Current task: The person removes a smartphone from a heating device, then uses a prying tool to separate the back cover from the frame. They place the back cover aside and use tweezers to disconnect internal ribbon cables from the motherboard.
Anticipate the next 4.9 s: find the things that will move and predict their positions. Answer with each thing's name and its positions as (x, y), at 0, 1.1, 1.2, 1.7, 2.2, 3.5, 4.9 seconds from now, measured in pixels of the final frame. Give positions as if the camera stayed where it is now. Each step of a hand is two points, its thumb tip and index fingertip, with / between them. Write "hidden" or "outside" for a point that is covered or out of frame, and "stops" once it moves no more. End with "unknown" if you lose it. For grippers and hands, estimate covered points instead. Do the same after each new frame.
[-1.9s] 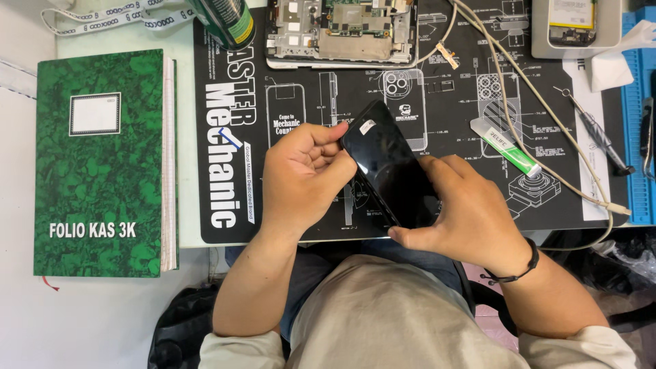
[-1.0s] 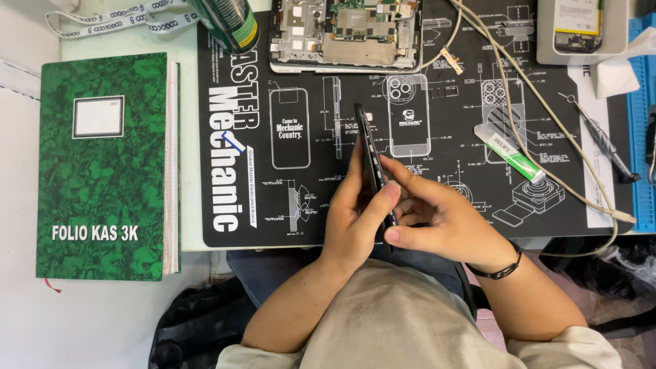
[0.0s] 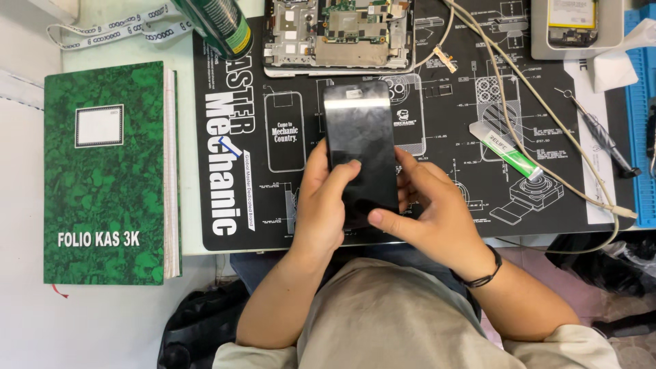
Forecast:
smartphone body: (361, 154) (370, 161) (370, 161) (374, 148) (374, 142) (379, 163) (387, 155)
left hand: (353, 161)/(354, 130) (394, 204)/(369, 119) (393, 204)/(369, 120) (384, 203)/(342, 112) (379, 199)/(342, 103) (359, 214)/(364, 117) (397, 233)/(377, 151)
right hand: (373, 219)/(393, 151) (407, 138)/(400, 96) (408, 140)/(400, 95) (415, 143)/(406, 101) (417, 138)/(410, 110) (435, 166)/(412, 149) (395, 198)/(394, 135)

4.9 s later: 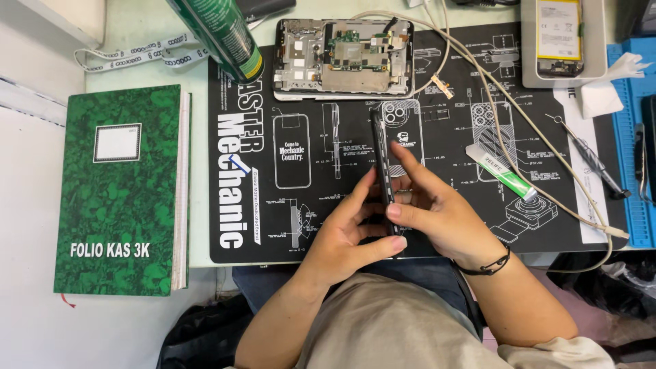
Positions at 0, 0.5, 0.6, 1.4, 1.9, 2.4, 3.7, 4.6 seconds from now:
smartphone body: (387, 174) (404, 187) (406, 188) (390, 175) (397, 172) (396, 184) (395, 176) (407, 189)
black phone back cover: (381, 174) (390, 182) (391, 184) (378, 184) hidden hidden (387, 176) (385, 186)
left hand: (397, 247)/(378, 170) (396, 248)/(386, 172) (397, 246)/(387, 172) (361, 169)/(361, 138) (353, 171)/(356, 164) (347, 200)/(356, 139) (397, 185)/(378, 136) (402, 184)/(375, 142)
right hand: (395, 214)/(393, 155) (404, 214)/(399, 158) (403, 215)/(400, 158) (403, 229)/(395, 154) (403, 224)/(411, 146) (419, 224)/(404, 150) (402, 214)/(396, 140) (412, 210)/(403, 190)

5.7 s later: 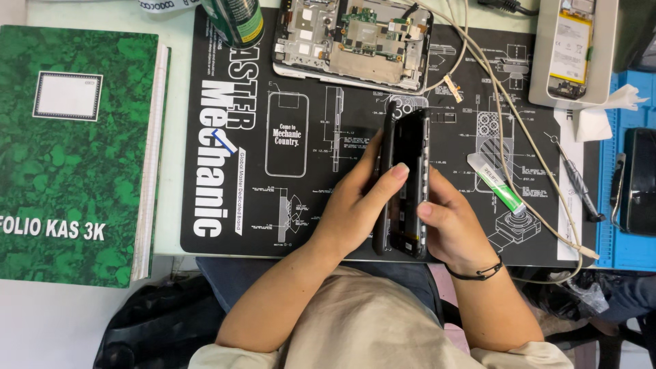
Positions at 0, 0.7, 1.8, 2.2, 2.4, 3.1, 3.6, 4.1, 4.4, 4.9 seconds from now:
smartphone body: (412, 184) (447, 171) (482, 198) (492, 204) (496, 210) (496, 210) (496, 214) (478, 206) (471, 202) (477, 211)
black phone back cover: (385, 179) (364, 170) (340, 168) (339, 167) (340, 168) (342, 169) (306, 130) (308, 138) (315, 150) (380, 202)
left hand: (400, 169)/(389, 124) (364, 168)/(370, 141) (318, 158)/(351, 169) (317, 156)/(351, 168) (317, 156)/(350, 169) (318, 156)/(353, 169) (321, 162)/(273, 103) (316, 166)/(278, 108) (292, 153)/(313, 137) (380, 257)/(358, 162)
right hand: (422, 206)/(401, 165) (462, 192)/(428, 167) (502, 212)/(437, 158) (521, 219)/(444, 153) (523, 224)/(443, 154) (525, 222)/(442, 159) (525, 226)/(441, 162) (502, 216)/(458, 159) (480, 209)/(455, 161) (496, 210)/(443, 170)

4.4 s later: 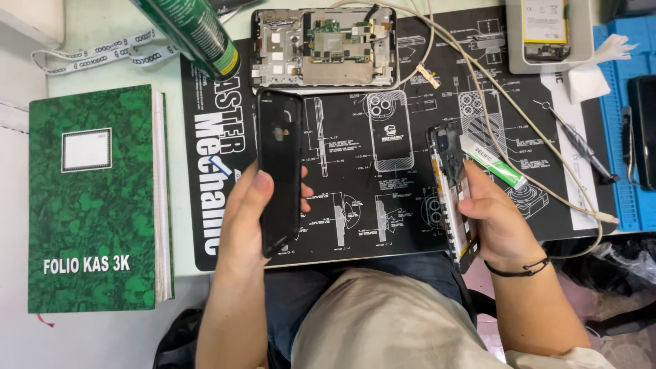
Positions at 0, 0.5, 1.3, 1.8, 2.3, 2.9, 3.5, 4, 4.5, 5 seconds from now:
smartphone body: (453, 197) (460, 205) (450, 200) (437, 170) (437, 168) (438, 174) (451, 171) (428, 165) (410, 169) (413, 185)
black phone back cover: (280, 171) (332, 209) (327, 219) (294, 172) (261, 178) (252, 186) stops
left hand: (263, 177)/(290, 159) (346, 260)/(326, 175) (303, 229)/(341, 198) (311, 197)/(279, 159) (287, 199)/(243, 165) (381, 180)/(369, 150) (354, 161)/(368, 120) (380, 176)/(361, 140) (394, 191)/(388, 184) (390, 188)/(397, 183)
right hand: (456, 202)/(435, 159) (472, 200)/(424, 170) (462, 198)/(424, 171) (429, 184)/(463, 131) (420, 189)/(461, 125) (435, 189)/(461, 129) (464, 182)/(477, 128) (459, 175)/(457, 123) (436, 184)/(441, 123) (409, 224)/(427, 142)

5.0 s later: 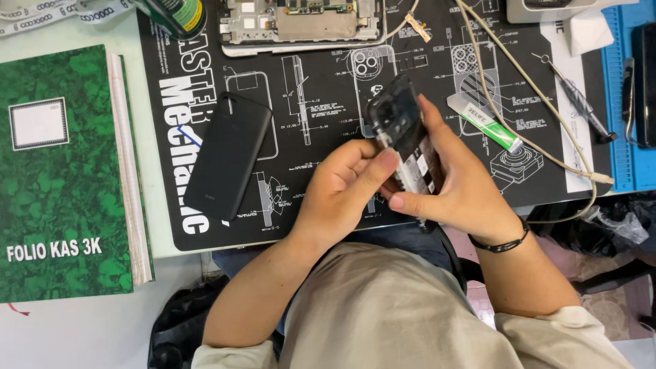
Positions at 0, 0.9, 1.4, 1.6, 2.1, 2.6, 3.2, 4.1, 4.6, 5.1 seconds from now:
smartphone body: (407, 152) (490, 143) (389, 159) (372, 165) (377, 158) (361, 167) stops
precision screwdriver: (580, 106) (580, 106) (580, 106) (580, 106) (580, 106) (573, 99) (559, 102) (356, 134) (350, 135) (343, 137)
left hand: (383, 155)/(390, 149) (358, 191)/(332, 139) (327, 179)/(289, 120) (353, 207)/(302, 120) (350, 195)/(309, 124) (351, 195)/(311, 127) (351, 198)/(313, 131) stops
right hand: (403, 195)/(422, 102) (476, 174)/(482, 108) (398, 192)/(374, 120) (387, 192)/(353, 129) (445, 140)/(444, 110) (580, 114)/(584, 103) (566, 120)/(563, 98) (369, 133)/(365, 126) (348, 135)/(365, 123) (338, 142)/(349, 122)

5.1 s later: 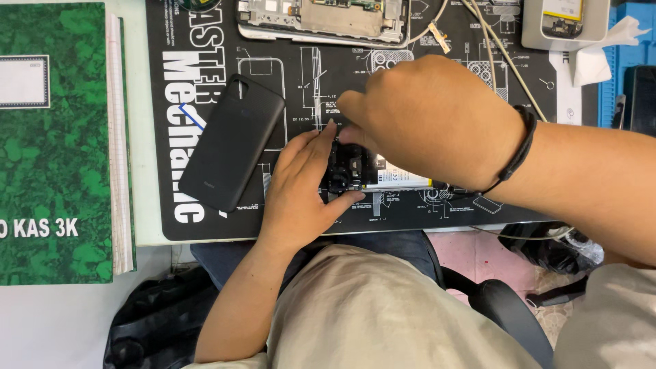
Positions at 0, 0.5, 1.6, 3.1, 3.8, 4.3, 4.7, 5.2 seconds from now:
precision screwdriver: (373, 131) (366, 132) (446, 139) (412, 151) hidden hidden hidden (376, 150)
left hand: (360, 197)/(332, 123) (360, 198)/(332, 124) (358, 178)/(347, 149) (362, 195)/(330, 118) (361, 196)/(323, 114) (361, 197)/(322, 114) (361, 197)/(322, 115) (363, 193)/(331, 121)
right hand: (365, 136)/(378, 116) (381, 133)/(367, 116) (451, 137)/(452, 128) (408, 149)/(420, 143) (384, 155)/(385, 144) (389, 157)/(376, 133) (392, 158)/(360, 135) (397, 160)/(391, 147)

